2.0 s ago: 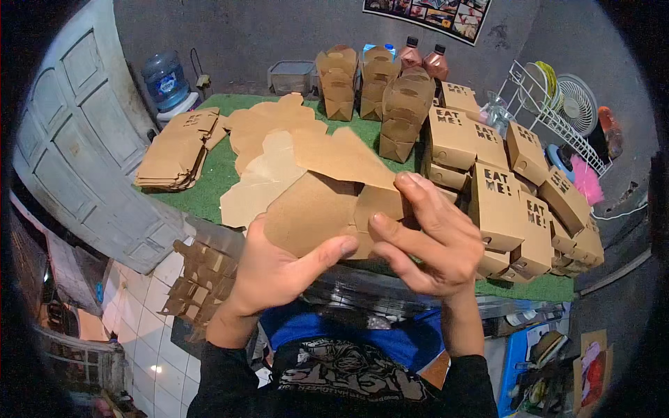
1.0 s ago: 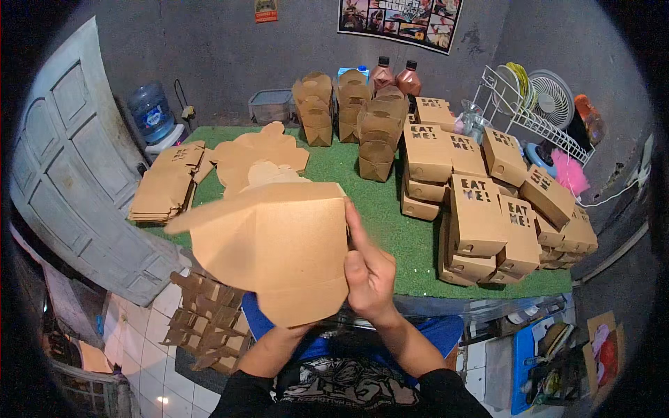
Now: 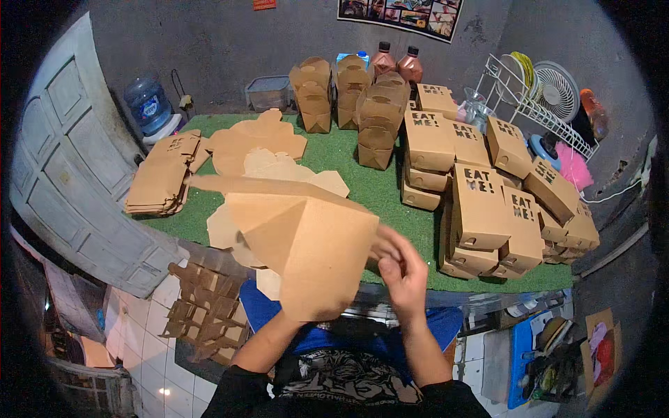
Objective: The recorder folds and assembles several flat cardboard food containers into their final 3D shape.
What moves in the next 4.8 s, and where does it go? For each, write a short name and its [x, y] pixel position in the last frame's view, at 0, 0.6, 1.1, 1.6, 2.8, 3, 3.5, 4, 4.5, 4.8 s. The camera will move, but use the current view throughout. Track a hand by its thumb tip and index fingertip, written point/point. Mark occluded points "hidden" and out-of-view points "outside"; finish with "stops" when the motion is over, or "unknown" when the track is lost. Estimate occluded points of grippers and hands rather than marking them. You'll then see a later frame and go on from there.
brown cardboard food container: [305, 242] [324, 233] [314, 254] [310, 229] [307, 231] [320, 229] [318, 245] [324, 237] [303, 239] [316, 250]
left hand: [327, 265]/[329, 236] [274, 240]/[297, 215] [317, 274]/[320, 250] [318, 262]/[317, 230] [320, 246]/[317, 217] [319, 243]/[313, 209] [295, 272]/[302, 245] [335, 298]/[328, 266] [320, 273]/[314, 257] [324, 279]/[314, 250]
right hand: [372, 267]/[380, 227] [370, 285]/[408, 208] [357, 254]/[367, 208] [339, 261]/[345, 236] [339, 280]/[333, 243] [340, 291]/[331, 264] [347, 264]/[353, 259] [347, 247]/[359, 246] [326, 272]/[327, 231] [341, 287]/[331, 249]

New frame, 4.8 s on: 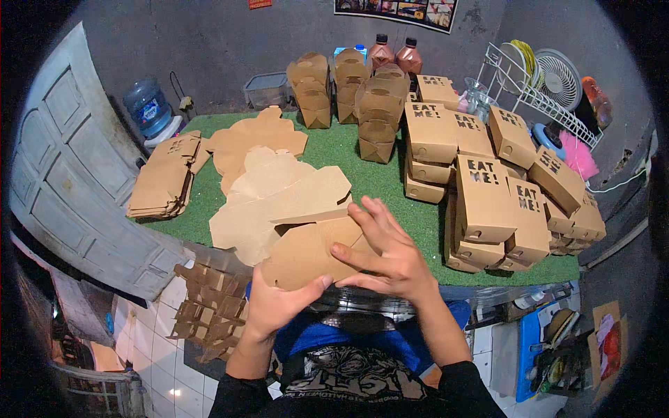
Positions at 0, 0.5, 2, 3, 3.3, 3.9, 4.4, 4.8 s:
brown cardboard food container: [319, 247] [320, 244] [398, 210] stops
brown cardboard food container: [270, 203] [270, 203] [270, 203] [213, 258] [213, 252] [233, 204] [237, 221] [240, 219]
left hand: [328, 276]/[317, 247] [328, 270]/[317, 236] [373, 274]/[358, 232] [159, 238]/[159, 215] [161, 223]/[163, 197] [185, 202]/[190, 177] [242, 261]/[228, 210] [271, 264]/[243, 216]
right hand: [346, 284]/[334, 246] [342, 282]/[341, 249] [413, 263]/[433, 242] [244, 297]/[265, 192] [262, 244]/[281, 181] [268, 273]/[250, 256] [276, 239]/[281, 233] [286, 233]/[298, 238]

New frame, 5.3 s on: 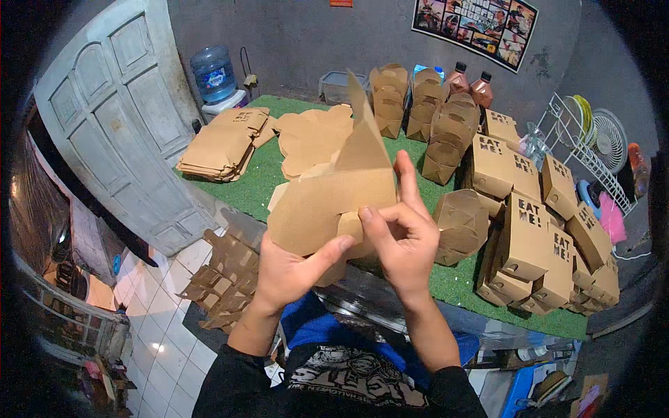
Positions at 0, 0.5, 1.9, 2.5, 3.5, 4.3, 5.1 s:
brown cardboard food container: [337, 199] [316, 212] [326, 211] [325, 210] [362, 224] [346, 205] [346, 231]
left hand: [347, 244]/[336, 204] [329, 243]/[317, 203] [346, 252]/[325, 199] [338, 238]/[331, 206] [333, 272]/[343, 266] [326, 222]/[322, 181] [348, 249]/[347, 216]
right hand: [361, 214]/[370, 212] [359, 223]/[360, 191] [373, 235]/[367, 200] [349, 260]/[350, 210] [395, 220]/[406, 169] [373, 265]/[367, 249] [378, 242]/[387, 212]

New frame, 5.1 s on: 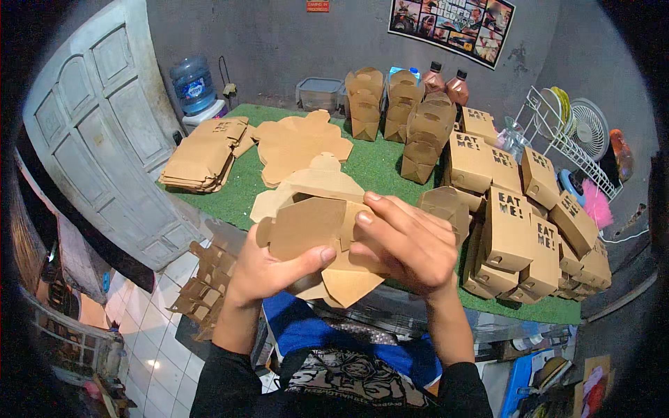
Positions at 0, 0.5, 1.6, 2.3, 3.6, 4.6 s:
brown cardboard food container: [447, 209] [447, 209] [447, 209] [447, 209] [447, 209] [436, 234]
brown cardboard food container: [326, 235] [321, 239] [331, 224] [332, 220] [457, 174] [476, 185]
left hand: [329, 252]/[326, 220] [328, 255]/[323, 218] [327, 252]/[326, 241] [339, 249]/[332, 225] [440, 182]/[467, 169] [431, 263]/[414, 188]
right hand: [357, 244]/[364, 214] [360, 243]/[358, 227] [368, 241]/[376, 242] [356, 250]/[386, 204] [488, 204]/[505, 162] [497, 194]/[501, 198]

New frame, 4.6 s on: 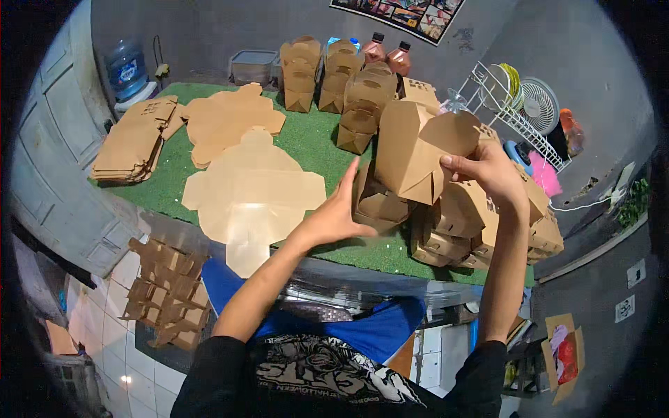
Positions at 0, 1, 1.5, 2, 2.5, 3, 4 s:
brown cardboard food container: [378, 204] [376, 211] [376, 204] [371, 202] [296, 167] [298, 115] [322, 115]
brown cardboard food container: [420, 152] [390, 172] [381, 179] [376, 177] [289, 110] [304, 80] [332, 82]
left hand: [376, 235]/[352, 157] [379, 233]/[349, 164] [380, 236]/[355, 164] [379, 233]/[353, 163] [309, 207]/[250, 128] [291, 136]/[287, 85] [318, 135]/[313, 96]
right hand: [443, 160]/[447, 165] [416, 198]/[416, 176] [403, 192]/[402, 185] [400, 192]/[399, 184] [398, 229]/[401, 180] [346, 321]/[341, 303] [342, 317]/[334, 297]

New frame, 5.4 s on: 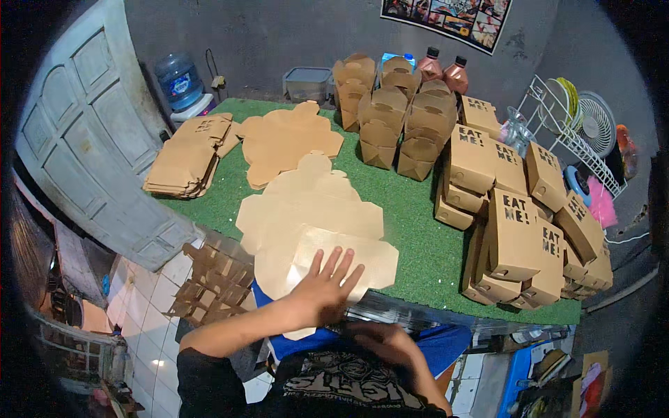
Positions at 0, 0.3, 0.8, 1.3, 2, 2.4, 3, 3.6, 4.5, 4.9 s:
brown cardboard food container: [319, 256] [325, 244] [320, 263] [324, 240] [333, 220] [343, 231] [346, 228] [318, 243] [330, 249] [321, 231]
left hand: [345, 307]/[357, 264] [345, 311]/[364, 269] [257, 220]/[314, 240] [241, 217]/[306, 201] [331, 242]/[333, 204] [350, 284]/[344, 234] [360, 281]/[356, 237] [338, 290]/[318, 221] [349, 298]/[333, 231] [353, 275]/[352, 246]
right hand: [358, 339]/[353, 327] [361, 324]/[358, 311] [313, 282]/[349, 207] [376, 205]/[386, 193] [353, 282]/[353, 264] [372, 260]/[376, 259] [373, 252]/[376, 253] [382, 250]/[369, 231] [380, 275]/[371, 252] [354, 280]/[360, 236]

